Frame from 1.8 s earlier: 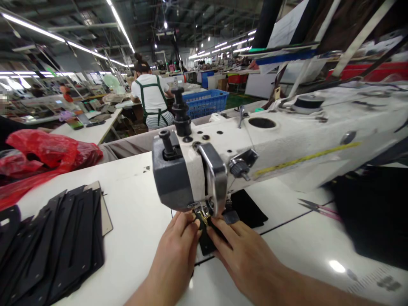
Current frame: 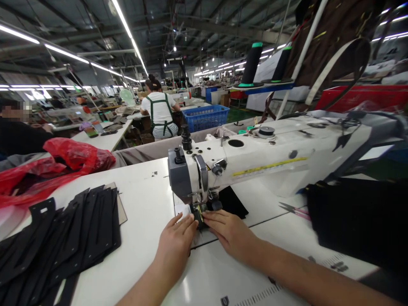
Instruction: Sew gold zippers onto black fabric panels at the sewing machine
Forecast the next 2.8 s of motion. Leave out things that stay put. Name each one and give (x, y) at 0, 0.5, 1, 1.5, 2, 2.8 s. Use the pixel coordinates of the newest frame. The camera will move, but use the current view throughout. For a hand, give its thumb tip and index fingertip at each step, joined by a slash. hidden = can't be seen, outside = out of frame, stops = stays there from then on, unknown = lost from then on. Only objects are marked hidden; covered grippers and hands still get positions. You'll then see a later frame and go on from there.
black fabric panel with gold zipper and slotted trim: (224, 206) (226, 205) (224, 202) (223, 202) (223, 198) (224, 197)
left hand: (190, 229)/(200, 223) (195, 230)/(201, 224) (192, 228)/(199, 221) (193, 225)/(199, 221) (193, 218)/(197, 215) (192, 215)/(196, 215)
right hand: (210, 224)/(200, 221) (207, 227)/(202, 221) (206, 219)/(200, 217) (208, 218)/(201, 216) (205, 211)/(198, 210) (205, 210)/(201, 214)

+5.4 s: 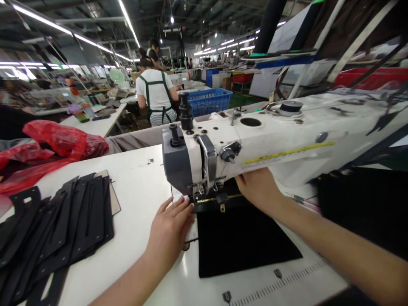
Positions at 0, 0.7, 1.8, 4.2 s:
black fabric panel with gold zipper and slotted trim: (241, 225) (241, 217) (237, 213) (271, 260)
left hand: (192, 216)/(197, 210) (194, 215)/(199, 209) (193, 208)/(197, 207) outside
right hand: (227, 179)/(226, 177) (210, 207)/(198, 202) (207, 201)/(196, 199) (218, 299)/(203, 268)

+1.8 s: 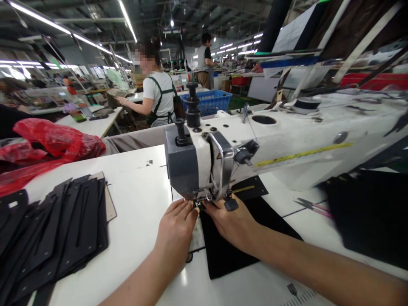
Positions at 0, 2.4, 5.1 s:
black fabric panel with gold zipper and slotted trim: (245, 219) (288, 276) (288, 276)
left hand: (196, 214)/(201, 212) outside outside/(60, 294)
right hand: (211, 206)/(199, 203) outside/(210, 285) unknown

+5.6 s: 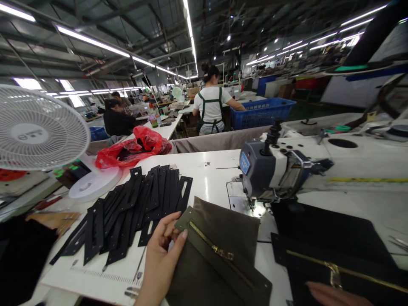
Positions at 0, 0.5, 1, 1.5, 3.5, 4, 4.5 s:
black fabric panel with gold zipper and slotted trim: (357, 284) (354, 284) (359, 284) (403, 300) hidden hidden hidden
olive fabric panel with gold zipper: (218, 253) (216, 266) (211, 264) (210, 266) (184, 276) (180, 288) (174, 301)
left hand: (187, 231)/(179, 217) (190, 233)/(177, 215) (187, 234)/(175, 215) (187, 236)/(175, 217) outside/(210, 279) unknown

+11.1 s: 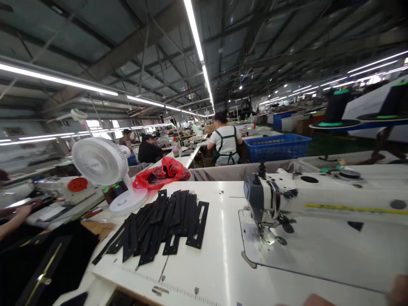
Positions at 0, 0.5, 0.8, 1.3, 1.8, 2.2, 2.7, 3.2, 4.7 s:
black slotted trim strip: (198, 224) (198, 224) (198, 224) (198, 224) (198, 224) (198, 224) (198, 224) (198, 224) (203, 216)

